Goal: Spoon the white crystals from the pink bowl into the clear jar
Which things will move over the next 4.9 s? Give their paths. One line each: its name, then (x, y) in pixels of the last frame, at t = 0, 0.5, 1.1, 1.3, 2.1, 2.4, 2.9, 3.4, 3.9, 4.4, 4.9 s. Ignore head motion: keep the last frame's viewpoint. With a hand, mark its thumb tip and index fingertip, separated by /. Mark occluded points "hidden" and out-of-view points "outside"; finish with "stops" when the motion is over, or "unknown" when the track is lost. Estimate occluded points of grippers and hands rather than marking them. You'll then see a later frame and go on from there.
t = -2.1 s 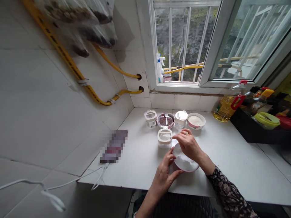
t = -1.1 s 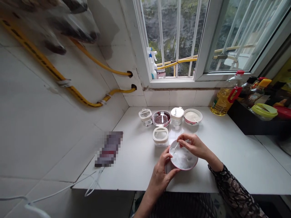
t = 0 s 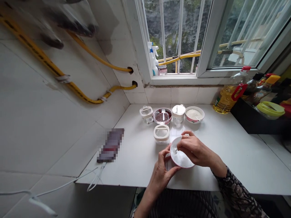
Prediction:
small white plastic spoon: (176, 150) (177, 149) (176, 149) (175, 147) (180, 143) (182, 141) (183, 140) (184, 139) (173, 128) (179, 132) (180, 143)
right hand: (180, 147)/(179, 153) (179, 146)/(178, 152) (179, 145)/(177, 151) (178, 143)/(176, 149) (184, 136)/(183, 142) (185, 134)/(185, 139) (185, 134)/(184, 137) (189, 132)/(189, 133) (179, 126)/(177, 128) (187, 129)/(183, 130) (186, 136)/(183, 140)

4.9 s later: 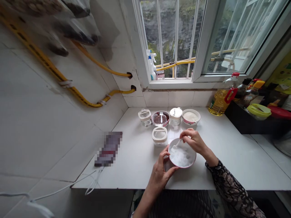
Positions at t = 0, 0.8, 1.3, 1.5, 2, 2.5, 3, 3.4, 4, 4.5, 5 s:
small white plastic spoon: (178, 144) (173, 132) (177, 133) (184, 138) (179, 142) (179, 142) (176, 133) (166, 133) (177, 143) (179, 142) (168, 130)
right hand: (183, 137)/(180, 141) (180, 130)/(177, 130) (187, 129)/(183, 130) (191, 131)/(188, 133) (185, 135)/(181, 139) (186, 134)/(182, 138) (183, 130)/(180, 132) (176, 133)/(170, 135) (183, 137)/(179, 141) (186, 134)/(183, 136) (177, 130)/(173, 129)

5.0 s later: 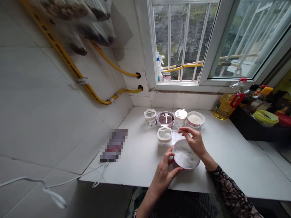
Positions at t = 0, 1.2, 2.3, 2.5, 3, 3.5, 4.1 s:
small white plastic spoon: (173, 131) (182, 144) (184, 143) (181, 138) (170, 134) (181, 145) (184, 142)
right hand: (182, 131)/(178, 131) (189, 138)/(186, 140) (190, 137)/(188, 138) (189, 133)/(186, 134) (180, 134)/(174, 135) (187, 139)/(183, 143) (191, 136)/(188, 137)

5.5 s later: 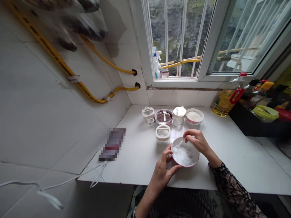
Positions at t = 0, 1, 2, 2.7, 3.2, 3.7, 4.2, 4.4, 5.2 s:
small white plastic spoon: (180, 144) (170, 130) (182, 142) (183, 142) (182, 143) (185, 140) (183, 137) (173, 131) (182, 142)
right hand: (187, 137)/(183, 140) (178, 130)/(173, 131) (187, 136)/(184, 140) (190, 134)/(187, 137) (188, 135)/(186, 137) (189, 132)/(188, 135) (188, 130)/(186, 132) (181, 128)/(178, 128) (186, 135)/(184, 139)

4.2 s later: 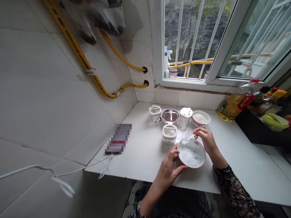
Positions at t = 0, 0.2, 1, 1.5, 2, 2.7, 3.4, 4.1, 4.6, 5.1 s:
small white plastic spoon: (189, 139) (181, 131) (188, 143) (188, 145) (188, 143) (176, 133) (182, 129) (186, 144) (188, 143) (186, 144)
right hand: (195, 132)/(193, 134) (189, 129)/(186, 129) (193, 137)/(190, 140) (193, 138)/(190, 142) (195, 136)/(191, 138) (185, 133)/(178, 134) (192, 129)/(187, 129) (193, 137)/(189, 140) (195, 136)/(192, 139) (191, 138)/(188, 141)

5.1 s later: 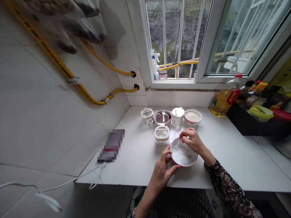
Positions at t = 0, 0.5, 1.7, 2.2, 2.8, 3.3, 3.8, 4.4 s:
small white plastic spoon: (179, 143) (179, 143) (171, 129) (178, 143) (180, 136) (167, 132) (178, 144) (179, 141)
right hand: (183, 136)/(180, 140) (184, 136)/(181, 140) (181, 129)/(176, 130) (183, 137)/(180, 140) (187, 131)/(184, 132) (177, 132)/(172, 134) (182, 137)/(179, 141) (186, 134)/(182, 136)

